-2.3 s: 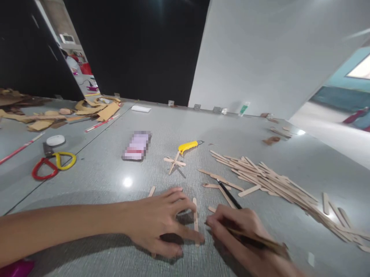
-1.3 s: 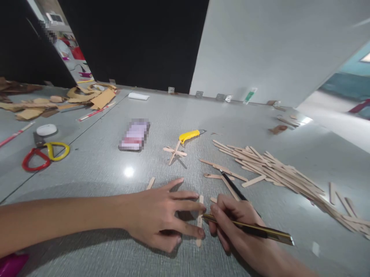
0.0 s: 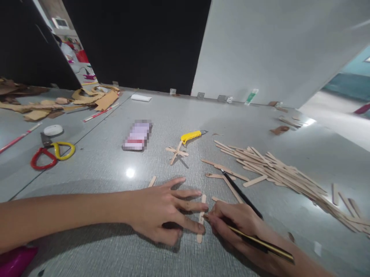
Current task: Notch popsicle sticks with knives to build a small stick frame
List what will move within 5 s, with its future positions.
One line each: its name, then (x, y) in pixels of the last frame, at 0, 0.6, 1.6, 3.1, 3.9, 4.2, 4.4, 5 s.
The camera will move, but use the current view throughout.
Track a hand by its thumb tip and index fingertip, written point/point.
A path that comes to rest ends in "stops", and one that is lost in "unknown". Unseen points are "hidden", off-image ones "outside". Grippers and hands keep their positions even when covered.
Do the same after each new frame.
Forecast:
black and gold utility knife: (250, 239) (252, 236) (257, 239) (250, 233) (259, 220) (260, 220) (260, 224) (259, 227)
wooden popsicle stick: (202, 218) (201, 218) (202, 218) (203, 219) (193, 222) (193, 223) (188, 222) (196, 212)
left hand: (193, 227)/(216, 224) (192, 224)/(217, 225) (190, 223)/(217, 225) (191, 229)/(214, 227) (196, 230)/(212, 223) (193, 215)/(214, 222) (196, 205)/(213, 208) (200, 201)/(205, 204)
right hand: (222, 208)/(233, 221) (224, 204)/(230, 222) (224, 205)/(233, 222) (224, 201)/(234, 221) (233, 187)/(240, 211) (233, 187)/(239, 211) (232, 190)/(240, 213) (229, 194)/(237, 217)

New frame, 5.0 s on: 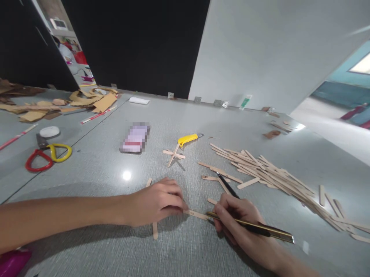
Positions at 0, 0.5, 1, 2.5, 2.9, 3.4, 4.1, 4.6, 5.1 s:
black and gold utility knife: (252, 227) (241, 243) (239, 240) (241, 244) (239, 239) (240, 238) (240, 229) (239, 232) (240, 235)
wooden popsicle stick: (192, 213) (192, 221) stops
right hand: (224, 195)/(232, 217) (211, 210)/(221, 226) (211, 208)/(220, 225) (212, 214)/(225, 227) (211, 211)/(226, 226) (213, 210)/(226, 228) (216, 204)/(225, 225) (214, 207)/(222, 224) (215, 209)/(218, 224)

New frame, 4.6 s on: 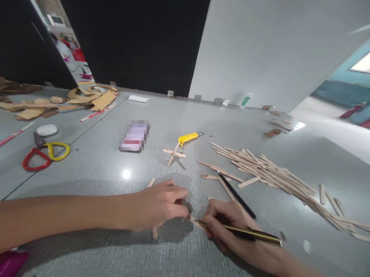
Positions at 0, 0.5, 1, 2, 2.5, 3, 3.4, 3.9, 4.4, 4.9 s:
black and gold utility knife: (240, 232) (241, 235) (246, 228) (244, 237) (241, 240) (239, 245) (241, 239) (242, 234) (240, 237) (238, 254)
left hand: (192, 201)/(197, 208) (192, 203)/(199, 209) (191, 198)/(198, 208) (191, 200)/(198, 209) (189, 201)/(199, 209) (186, 199)/(197, 208) (187, 198)/(197, 207) (188, 196)/(197, 208) (187, 197)/(198, 208) (182, 202)/(198, 209)
right hand: (214, 207)/(223, 223) (216, 209)/(218, 223) (221, 200)/(225, 223) (213, 203)/(221, 225) (213, 207)/(222, 225) (212, 211)/(221, 223) (213, 208)/(223, 224) (215, 203)/(221, 227) (214, 205)/(221, 223) (213, 216)/(219, 230)

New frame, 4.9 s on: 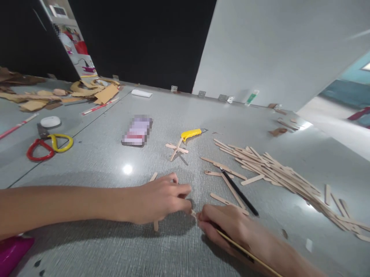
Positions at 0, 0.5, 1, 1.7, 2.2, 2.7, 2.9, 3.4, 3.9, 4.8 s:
black and gold utility knife: (240, 249) (245, 243) (244, 236) (243, 220) (309, 199) (269, 211) (247, 216) (223, 249) (227, 225) hidden
wooden popsicle stick: (194, 214) (193, 213) (193, 213) (193, 212) (176, 154) (196, 194) (195, 204) (191, 213) (191, 208) (192, 207)
left hand: (184, 197)/(199, 204) (180, 192)/(196, 202) (183, 190)/(198, 202) (189, 192)/(197, 203) (187, 156)/(196, 148) (207, 178)/(195, 199) (207, 194)/(191, 205) (198, 202)/(186, 209) (198, 196)/(187, 206) (199, 198)/(185, 208)
right hand: (215, 211)/(220, 225) (217, 209)/(227, 225) (217, 206)/(229, 221) (221, 195)/(227, 217) (273, 160)/(268, 178) (236, 191)/(235, 200) (226, 198)/(220, 203) (221, 227)/(211, 228) (242, 214)/(221, 200) (240, 218)/(217, 204)

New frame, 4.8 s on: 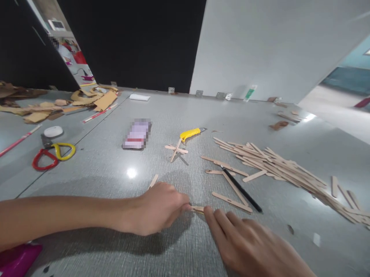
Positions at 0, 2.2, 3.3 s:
wooden popsicle stick: (194, 208) (195, 205) (193, 199)
left hand: (201, 199)/(188, 209) (204, 193)/(194, 207) (204, 189)/(191, 202)
right hand: (243, 217)/(220, 204) (249, 223)/(224, 195) unknown

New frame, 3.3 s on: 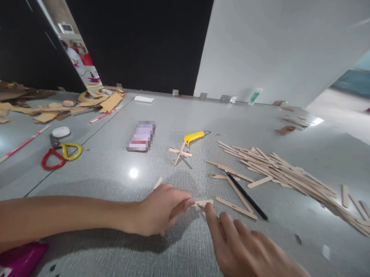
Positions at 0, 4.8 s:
wooden popsicle stick: (196, 203) (198, 211)
left hand: (207, 193)/(193, 206) (206, 202)/(191, 215)

